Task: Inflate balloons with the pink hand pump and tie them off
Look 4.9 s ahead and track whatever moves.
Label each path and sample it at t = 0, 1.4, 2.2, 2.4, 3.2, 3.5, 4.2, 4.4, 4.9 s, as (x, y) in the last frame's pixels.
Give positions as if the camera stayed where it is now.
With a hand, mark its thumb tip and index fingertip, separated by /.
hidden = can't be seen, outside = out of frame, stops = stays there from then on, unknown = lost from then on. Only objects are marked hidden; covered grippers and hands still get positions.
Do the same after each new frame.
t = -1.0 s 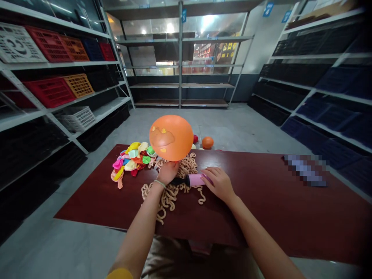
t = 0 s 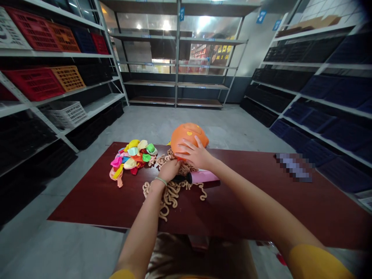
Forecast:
orange printed balloon: (189, 140) (207, 140) (203, 148) (205, 150) (205, 149) (191, 140) (195, 144) (197, 147) (190, 140)
beige S-shaped clip: (203, 191) (203, 191) (202, 191) (202, 186) (176, 152) (175, 153) (174, 155) stops
left hand: (181, 160)/(180, 166) (183, 157)/(181, 157) (184, 163)/(182, 164) (182, 162)/(181, 163) (177, 159)/(176, 160) (174, 158)/(174, 158) (172, 155)/(171, 156) stops
right hand: (186, 160)/(176, 155) (194, 157)/(185, 157) (209, 198)/(201, 197) (206, 189)/(204, 188) (179, 145)/(179, 149) unknown

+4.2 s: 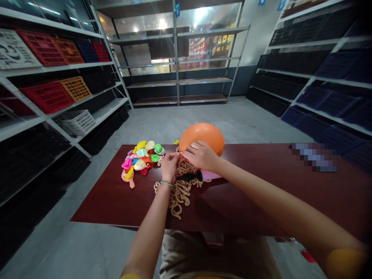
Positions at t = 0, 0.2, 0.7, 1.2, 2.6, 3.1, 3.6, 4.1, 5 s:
orange printed balloon: (202, 140) (204, 143) (196, 137) (196, 136) (196, 139) stops
beige S-shaped clip: (182, 153) (183, 155) (183, 155) (182, 156) hidden (189, 157) (190, 158) (197, 164) (197, 167)
left hand: (180, 153)/(178, 154) (180, 154)/(179, 154) (179, 153)/(177, 153) (178, 153)/(176, 153) (195, 165)/(193, 166) (189, 158)/(191, 163) (187, 156)/(189, 161) (197, 164)/(196, 166) (193, 165)/(193, 163)
right hand: (187, 156)/(183, 156) (188, 160)/(186, 161) (182, 171)/(186, 162) (188, 164)/(184, 159) (193, 157)/(196, 159) (191, 152)/(192, 155) (197, 160)/(196, 160) (202, 162)/(198, 161) (202, 165)/(199, 165)

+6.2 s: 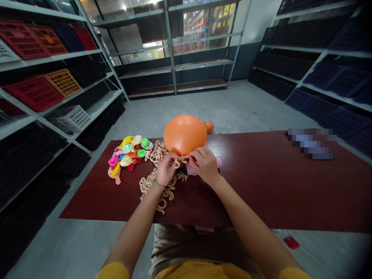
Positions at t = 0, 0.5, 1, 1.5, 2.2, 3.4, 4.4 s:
orange printed balloon: (185, 135) (183, 135) (187, 131) (214, 121) hidden hidden hidden
pink hand pump: (193, 168) (193, 168) (193, 168) (193, 168) (190, 170) (183, 162) (190, 155)
peach balloon: (118, 179) (118, 179) (118, 179) (118, 179) (114, 173) (144, 159) (153, 146)
left hand: (178, 159)/(178, 158) (178, 158)/(177, 158) (178, 155)/(177, 154) (179, 154)/(180, 147) (120, 175)/(122, 171) (137, 161)/(140, 159) (154, 144)/(154, 145)
right hand: (191, 157)/(190, 157) (190, 156)/(190, 157) (193, 155)/(191, 151) (196, 153)/(193, 148) (192, 175)/(195, 167) (187, 168)/(185, 153) (199, 162)/(197, 151)

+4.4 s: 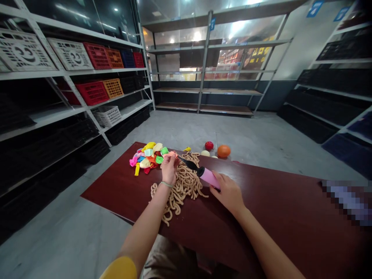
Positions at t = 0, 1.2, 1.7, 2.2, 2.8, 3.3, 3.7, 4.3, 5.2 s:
peach balloon: (172, 156) (174, 157) (177, 156) (177, 157) (190, 151) (160, 117) (177, 114) (183, 129) (147, 108)
left hand: (175, 154)/(174, 155) (179, 157)/(178, 161) (184, 159)/(181, 159) (180, 155)/(186, 156) (195, 149)/(200, 156) (173, 125)/(178, 136) (187, 125)/(190, 135) (197, 137)/(197, 147) (164, 121)/(167, 130)

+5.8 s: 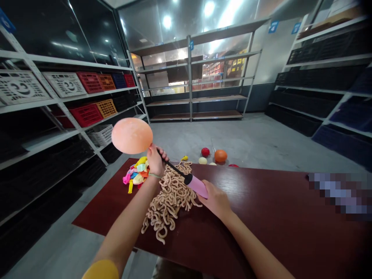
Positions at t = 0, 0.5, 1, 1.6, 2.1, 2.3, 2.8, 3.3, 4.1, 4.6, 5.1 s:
peach balloon: (132, 136) (152, 155) (173, 143) (161, 152) (133, 141) (162, 148) (141, 135) (131, 135) (136, 146) (138, 152) (143, 154)
left hand: (155, 143)/(158, 150) (166, 158)/(170, 166) (181, 158)/(185, 166) (179, 160)/(181, 168) (160, 147)/(162, 155) (181, 158)/(183, 166) (165, 144)/(167, 152) (159, 142)/(160, 150) unknown
right hand: (201, 193)/(202, 183) (205, 195)/(204, 185) (208, 192)/(208, 182) (208, 191)/(208, 182) (205, 191)/(205, 182) (208, 191)/(208, 183) (205, 191)/(206, 182) (204, 193)/(204, 183) (204, 192)/(204, 183) (203, 194)/(203, 184) (209, 190)/(209, 180)

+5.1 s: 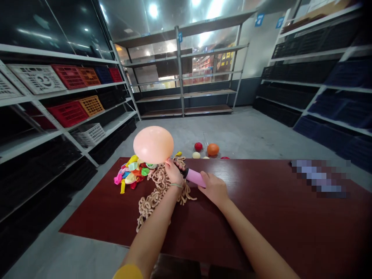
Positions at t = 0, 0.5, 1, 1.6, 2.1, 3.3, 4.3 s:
pink hand pump: (193, 176) (201, 174) (197, 173) (199, 173) (202, 171) (196, 174) (197, 173)
peach balloon: (133, 152) (138, 155) (122, 153) (141, 157) (150, 130) (138, 139) (118, 138)
right hand: (203, 183)/(202, 174) (210, 179)/(210, 170) (208, 180)/(207, 170) (207, 181)/(207, 170) (208, 178)/(210, 169) (206, 182)/(206, 172) (205, 181)/(205, 172)

